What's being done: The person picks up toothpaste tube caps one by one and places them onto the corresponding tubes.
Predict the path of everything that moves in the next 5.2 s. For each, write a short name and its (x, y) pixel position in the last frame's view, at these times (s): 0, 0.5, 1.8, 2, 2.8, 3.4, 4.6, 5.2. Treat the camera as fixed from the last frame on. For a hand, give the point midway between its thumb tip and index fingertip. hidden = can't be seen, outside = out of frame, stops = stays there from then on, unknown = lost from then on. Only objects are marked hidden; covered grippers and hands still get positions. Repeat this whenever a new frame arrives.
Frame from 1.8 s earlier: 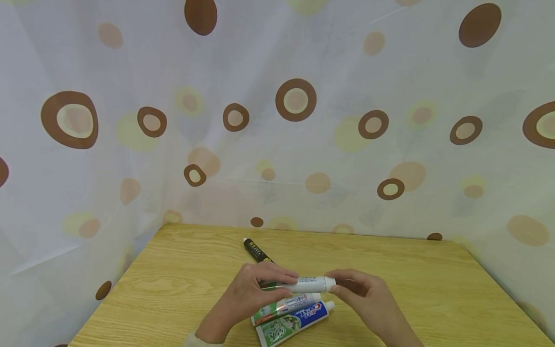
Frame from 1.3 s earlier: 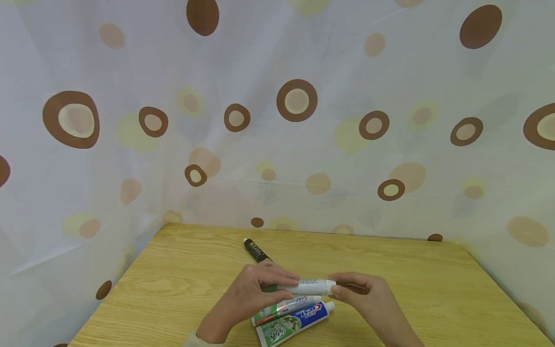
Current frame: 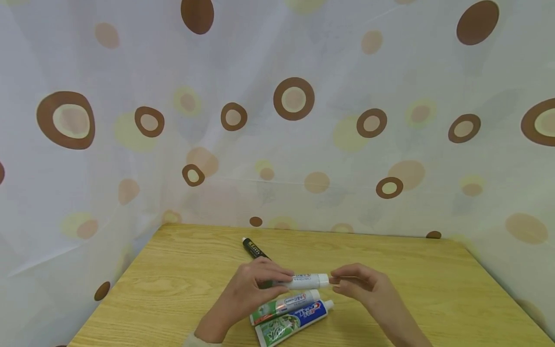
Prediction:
small white and green toothpaste tube: (290, 282) (285, 276) (269, 285) (269, 287) (266, 294) (262, 293) stops
small white toothpaste cap: (323, 280) (314, 271) (294, 277) (293, 279) (293, 286) (290, 282) stops
left hand: (297, 281) (291, 275) (279, 283) (278, 285) (274, 292) (270, 271) (278, 257) (266, 260)
right hand: (339, 272) (357, 266) (376, 277) (377, 279) (376, 295) (376, 304) (381, 313) (384, 310)

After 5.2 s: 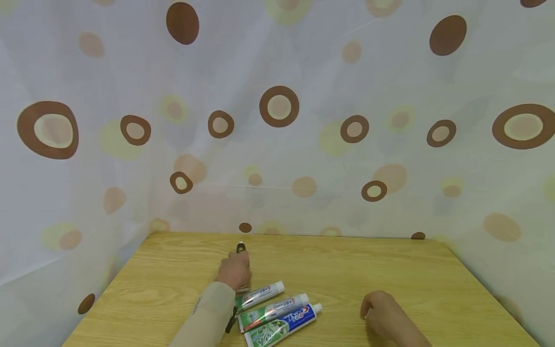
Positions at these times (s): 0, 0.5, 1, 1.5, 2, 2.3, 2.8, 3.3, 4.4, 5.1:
black toothpaste tube: (242, 262) (238, 263) (231, 261) (236, 257) (244, 257) (251, 259) (261, 263) (269, 271) (282, 281) (285, 286)
white faceted toothpaste cap: hidden (364, 310) (362, 308) (359, 301) (358, 296) (358, 294) (358, 293) (354, 289) (339, 281) (329, 283)
left hand: (255, 266) (247, 260) (241, 258) (251, 251) (257, 253) (262, 256) (270, 260) (278, 270) (289, 282) (292, 285)
right hand: (371, 310) (366, 307) (363, 305) (357, 298) (354, 293) (352, 291) (351, 285) (349, 279) (337, 276) (329, 276)

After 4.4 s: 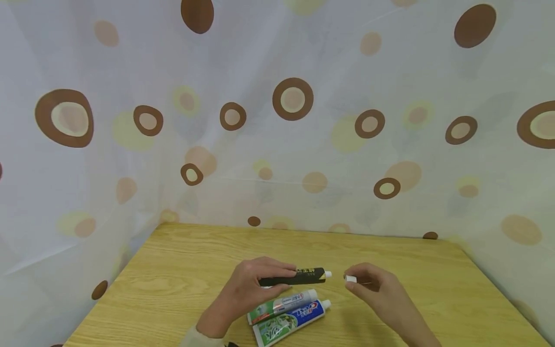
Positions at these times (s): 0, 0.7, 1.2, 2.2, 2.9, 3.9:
white faceted toothpaste cap: (350, 280) (340, 281) (337, 283) stops

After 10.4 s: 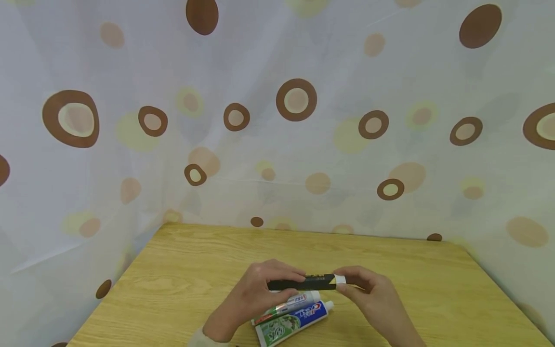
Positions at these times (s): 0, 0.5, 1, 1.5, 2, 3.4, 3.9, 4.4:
black toothpaste tube: (302, 282) (302, 284) (301, 285) (291, 275) (280, 268) (269, 270) (271, 266) (273, 267)
white faceted toothpaste cap: (341, 280) (340, 282) (339, 284) (322, 269) (305, 261) (291, 262) (295, 258) (295, 263)
left hand: (307, 283) (308, 284) (307, 284) (296, 276) (286, 270) (274, 274) (275, 270) (274, 268)
right hand: (338, 273) (339, 272) (340, 270) (348, 269) (350, 269) (310, 264) (298, 255) (302, 259)

